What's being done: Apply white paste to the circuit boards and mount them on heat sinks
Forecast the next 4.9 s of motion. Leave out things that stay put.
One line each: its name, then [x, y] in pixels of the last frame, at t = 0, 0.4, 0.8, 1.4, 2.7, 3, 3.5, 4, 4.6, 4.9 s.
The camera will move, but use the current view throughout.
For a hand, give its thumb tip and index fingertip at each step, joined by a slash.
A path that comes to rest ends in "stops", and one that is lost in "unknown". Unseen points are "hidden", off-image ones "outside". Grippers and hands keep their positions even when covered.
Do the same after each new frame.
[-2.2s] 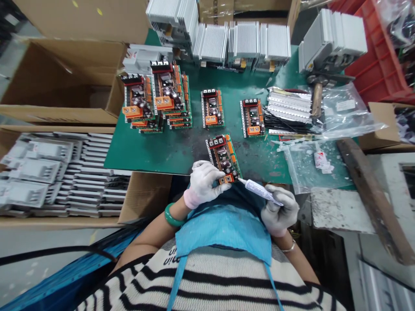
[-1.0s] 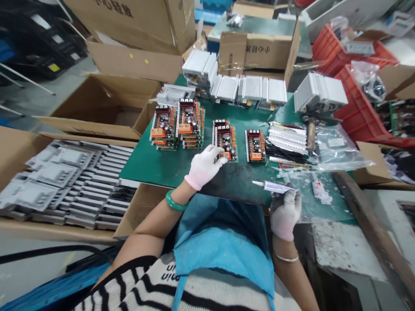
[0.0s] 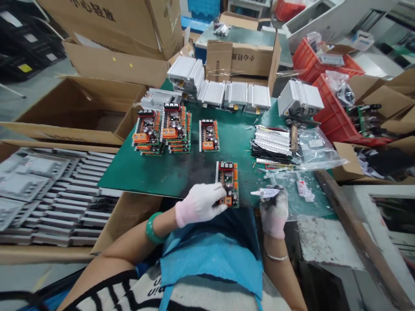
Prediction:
circuit board with orange terminals: [227, 183] [222, 195] [222, 198] [220, 202] [219, 204] [219, 204] [219, 200] [218, 190] stops
white and blue paste tube: [260, 187] [257, 187] [254, 189] [242, 207] [249, 202] [247, 203] [250, 200] [245, 192] [231, 191] [230, 190]
left hand: [228, 199]/[225, 193] [225, 193]/[222, 181] [224, 185]/[228, 181] [222, 199]/[225, 197] [221, 202]/[223, 199] [220, 202]/[223, 199] [222, 197]/[224, 192] [223, 185]/[220, 171] [221, 204]/[222, 181] [221, 204]/[222, 180]

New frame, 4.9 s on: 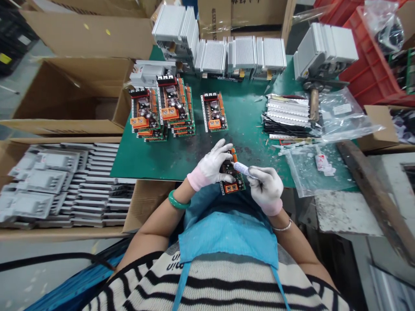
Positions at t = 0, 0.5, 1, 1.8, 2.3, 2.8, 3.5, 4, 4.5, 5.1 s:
circuit board with orange terminals: [230, 172] [231, 171] [232, 170] [232, 169] [229, 162] [229, 162] [229, 161] [230, 163] [227, 164] [210, 102]
white and blue paste tube: [243, 169] [254, 173] [256, 181] [258, 177] [264, 186] [255, 191] [262, 183] [260, 188] [268, 176] [277, 164]
left hand: [234, 184]/[232, 159] [235, 184]/[231, 161] [239, 198]/[237, 171] [236, 201]/[232, 174] [232, 182]/[226, 175] [233, 182]/[225, 177] [233, 182]/[225, 177] [233, 182]/[225, 177] [231, 184]/[227, 178] [213, 115]/[207, 115]
right hand: [250, 175]/[248, 173] [266, 180]/[266, 177] [271, 186]/[270, 184] [273, 180]/[273, 177] [276, 196]/[278, 190] [262, 201]/[263, 198] [275, 189]/[275, 185] [265, 196]/[266, 193] unknown

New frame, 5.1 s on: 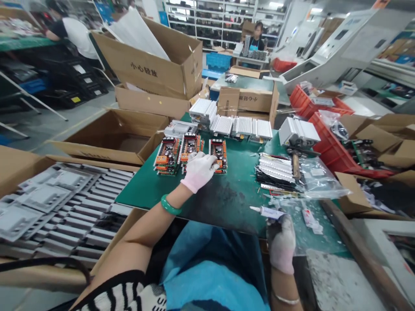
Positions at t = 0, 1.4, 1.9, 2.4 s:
white and blue paste tube: [270, 213] [316, 223] [328, 224] [333, 230]
left hand: [219, 163]/[215, 162] [228, 205]/[231, 197] stops
right hand: [284, 214]/[278, 211] [338, 231]/[331, 231] [343, 235]/[336, 230] [327, 197]/[324, 193]

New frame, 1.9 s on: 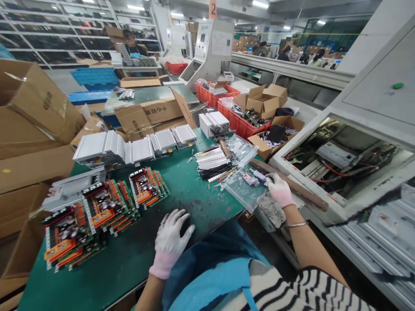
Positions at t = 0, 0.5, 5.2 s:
right hand: [268, 178]/[265, 177] [250, 160]/[249, 159] [219, 171]/[223, 166]

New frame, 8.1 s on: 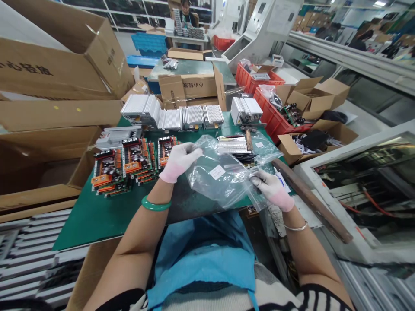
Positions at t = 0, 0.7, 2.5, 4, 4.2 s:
clear plastic bag with white label: [217, 173] [212, 157] [251, 143] [261, 138] [261, 138]
hammer with wooden handle: [248, 139] [248, 139] [260, 135] [260, 139] [260, 139]
left hand: [200, 147]/[195, 152] [198, 139]/[196, 145] [247, 135]/[239, 131] [239, 204]/[240, 198] [243, 203]/[241, 193]
right hand: [252, 177]/[252, 182] [250, 148]/[247, 149] [261, 140]/[261, 135] [407, 300]/outside [403, 303]/outside

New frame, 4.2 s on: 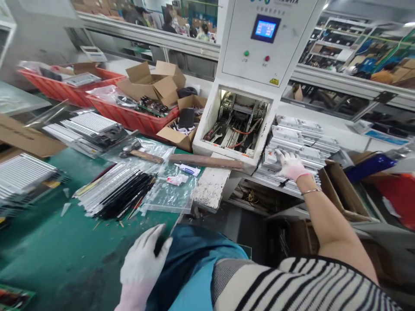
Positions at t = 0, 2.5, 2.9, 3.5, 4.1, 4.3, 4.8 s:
gray aluminum heat sink housing: [276, 160] [230, 118] [231, 118] [230, 117] [224, 134] hidden hidden
right hand: [275, 173]/[274, 150] [233, 128]/[232, 111] [234, 128]/[233, 112] [228, 124]/[229, 119] [176, 187]/[178, 181] [173, 191]/[178, 182] [173, 192]/[183, 183]

